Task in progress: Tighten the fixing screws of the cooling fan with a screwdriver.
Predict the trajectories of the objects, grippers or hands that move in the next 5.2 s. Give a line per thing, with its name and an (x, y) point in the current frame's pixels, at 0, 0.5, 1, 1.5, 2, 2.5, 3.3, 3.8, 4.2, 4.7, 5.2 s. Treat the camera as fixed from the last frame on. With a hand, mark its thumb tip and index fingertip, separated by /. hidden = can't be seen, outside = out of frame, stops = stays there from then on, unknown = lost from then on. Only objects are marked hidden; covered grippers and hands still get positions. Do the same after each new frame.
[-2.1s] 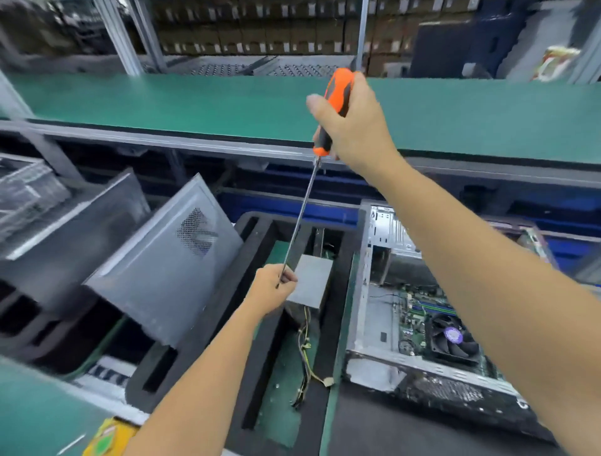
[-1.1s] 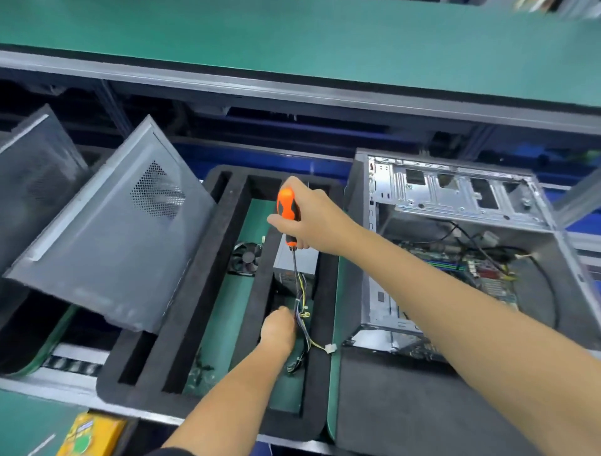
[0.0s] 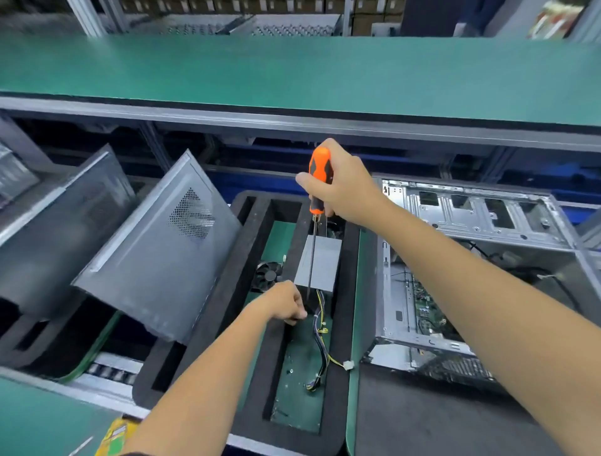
orange and black long-shaft screwdriver: (316, 212) (391, 123) outside (596, 139) (552, 155) (558, 147) (547, 153) (510, 192) (497, 210) (501, 218) (507, 222)
left hand: (303, 312)/(300, 315) (351, 242)/(348, 244) (461, 254)/(457, 259) (449, 274)/(456, 282) (447, 283)/(444, 281) (448, 277)/(442, 275) (445, 282)/(451, 277) (433, 314)/(440, 306) (428, 315)/(437, 313) (440, 332)/(442, 328) (439, 339)/(442, 337)
right hand: (299, 170)/(316, 167) (386, 56)/(416, 55) outside outside (562, 96)/(589, 100) (583, 87)/outside (564, 94)/(590, 94) (506, 146)/(517, 143) (489, 170)/(495, 164) (491, 180)/(493, 169) (496, 183)/(499, 173)

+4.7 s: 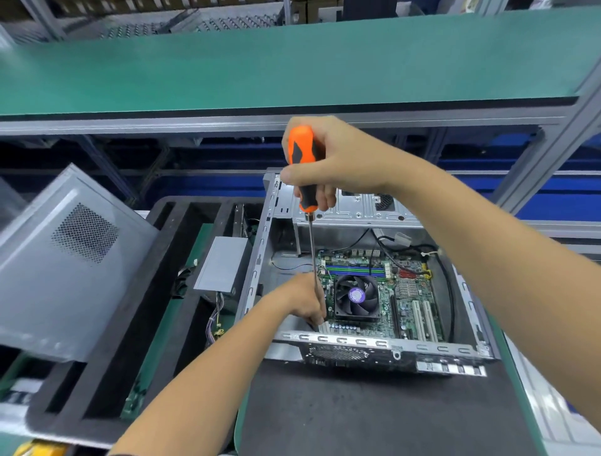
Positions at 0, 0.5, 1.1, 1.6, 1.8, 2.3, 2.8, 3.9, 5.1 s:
orange and black long-shaft screwdriver: (309, 209) (315, 213) (305, 243) (306, 254) (309, 254) (305, 259) (317, 258) (315, 258) (326, 201)
left hand: (321, 320)/(323, 316) (319, 328)/(322, 325) (309, 343)/(315, 336) (312, 338)/(318, 339) (311, 335)/(319, 337) (307, 339)/(317, 339) (310, 340)/(315, 333) (310, 351)/(307, 346) (325, 324)/(320, 324)
right hand: (285, 173)/(298, 161) (291, 176)/(304, 164) (284, 215)/(295, 202) (282, 210)/(302, 216) (281, 212)/(294, 216) (275, 221)/(311, 220) (293, 214)/(327, 216) (287, 235)/(304, 219) (308, 149)/(331, 158)

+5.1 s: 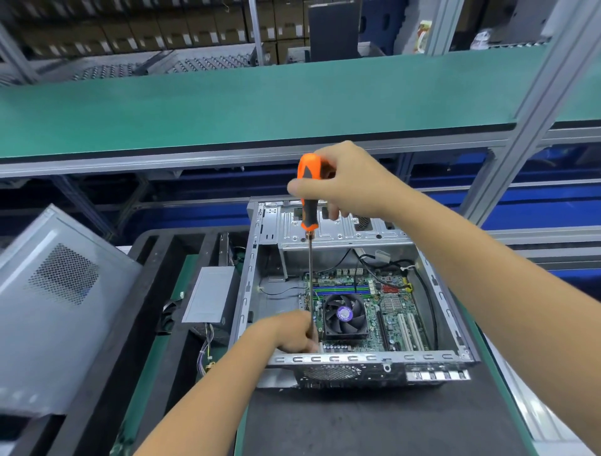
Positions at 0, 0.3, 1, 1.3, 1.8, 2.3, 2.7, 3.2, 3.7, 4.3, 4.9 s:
orange and black long-shaft screwdriver: (310, 228) (315, 186) (247, 114) (181, 176) (148, 278) (166, 294) (166, 290) (168, 209) (278, 144) (354, 114) (422, 110)
left hand: (317, 345)/(312, 346) (309, 301)/(307, 313) (202, 258)/(220, 250) (176, 309)/(193, 296) (184, 366)/(192, 365) (209, 370)/(211, 371) (204, 366)/(209, 369) (172, 314)/(186, 306) (234, 270)/(244, 270) (273, 248)/(278, 241) (326, 244)/(327, 235)
right hand: (290, 182)/(311, 189) (295, 155)/(316, 164) (237, 64)/(256, 83) (162, 140)/(183, 149) (128, 259)/(148, 259) (144, 277)/(168, 273) (145, 271)/(168, 269) (149, 177)/(172, 185) (271, 96)/(290, 113) (357, 59)/(371, 78) (431, 54)/(439, 76)

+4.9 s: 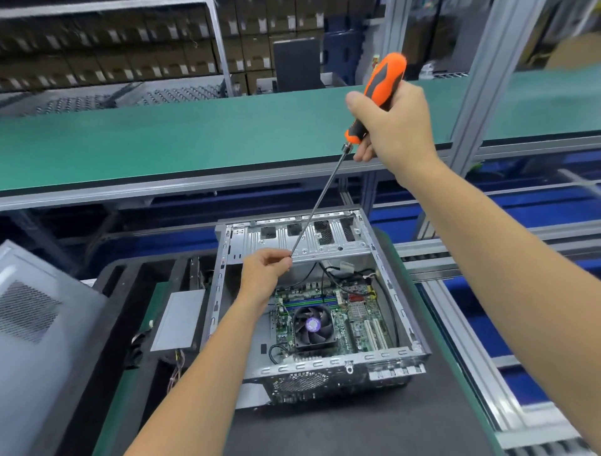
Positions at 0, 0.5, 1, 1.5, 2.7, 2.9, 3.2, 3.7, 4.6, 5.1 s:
orange and black long-shaft screwdriver: (352, 138) (364, 145) (360, 187) (347, 224) (350, 230) (354, 229) (352, 226) (356, 229) (355, 230) (342, 230)
left hand: (289, 260)/(289, 252) (312, 273)/(318, 267) (341, 288)/(342, 291) (346, 291)/(343, 290) (340, 304)/(340, 307) (338, 304)/(338, 299) stops
right hand: (352, 94)/(361, 110) (363, 104)/(378, 118) (351, 153)/(370, 163) (333, 199)/(352, 205) (331, 210)/(350, 211) (332, 212)/(349, 185) (341, 182)/(348, 191) (344, 200)/(346, 201) (343, 208)/(348, 205) (321, 209)/(341, 202)

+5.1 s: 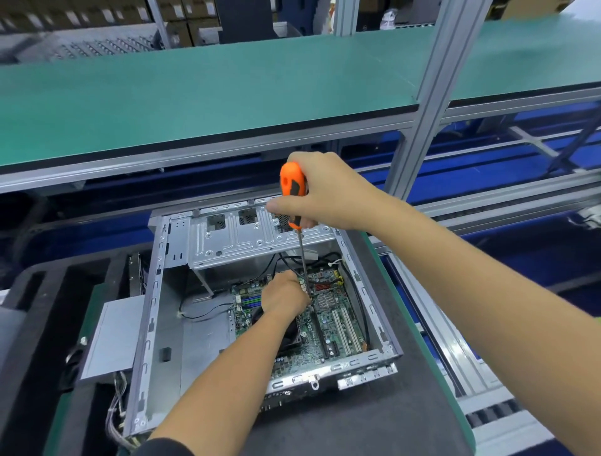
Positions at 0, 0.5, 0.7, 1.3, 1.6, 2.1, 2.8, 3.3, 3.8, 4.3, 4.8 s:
orange and black long-shaft screwdriver: (296, 226) (265, 147) (185, 109) outside (5, 349) (21, 385) (36, 389) (24, 391) (2, 228) (235, 88) (363, 104)
left hand: (303, 297)/(297, 289) (284, 268)/(294, 275) (210, 235)/(230, 265) (82, 343)/(94, 370) (114, 433)/(115, 443) (116, 440)/(126, 426) (120, 454)/(131, 443) (124, 452)/(131, 440) (54, 324)/(55, 331) (206, 255)/(207, 248) (266, 253)/(276, 250)
right hand: (266, 201)/(293, 189) (235, 46)/(256, 47) outside outside outside outside outside/(14, 347) outside outside outside/(259, 11) outside/(410, 37)

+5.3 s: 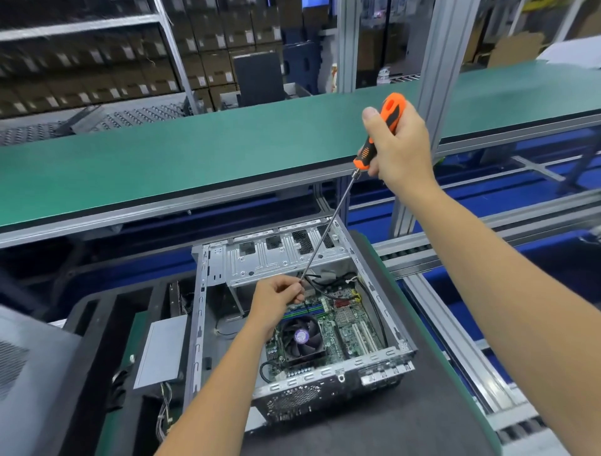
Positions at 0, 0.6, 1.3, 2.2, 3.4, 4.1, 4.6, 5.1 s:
orange and black long-shaft screwdriver: (361, 165) (370, 159) (360, 157) (356, 221) (357, 227) (358, 230) (354, 234) (351, 231)
left hand: (297, 288)/(304, 285) (305, 287)/(313, 283) (305, 284)/(312, 278) (356, 287)/(356, 289) (357, 288)/(357, 290) (357, 292)/(355, 294) (357, 294)/(354, 296) (356, 294)/(353, 300)
right hand: (371, 105)/(384, 127) (377, 98)/(392, 117) (366, 97)/(379, 118) (337, 186)/(358, 190) (342, 190)/(347, 197) (334, 200)/(357, 200) (347, 210)/(345, 212) (340, 205)/(343, 208)

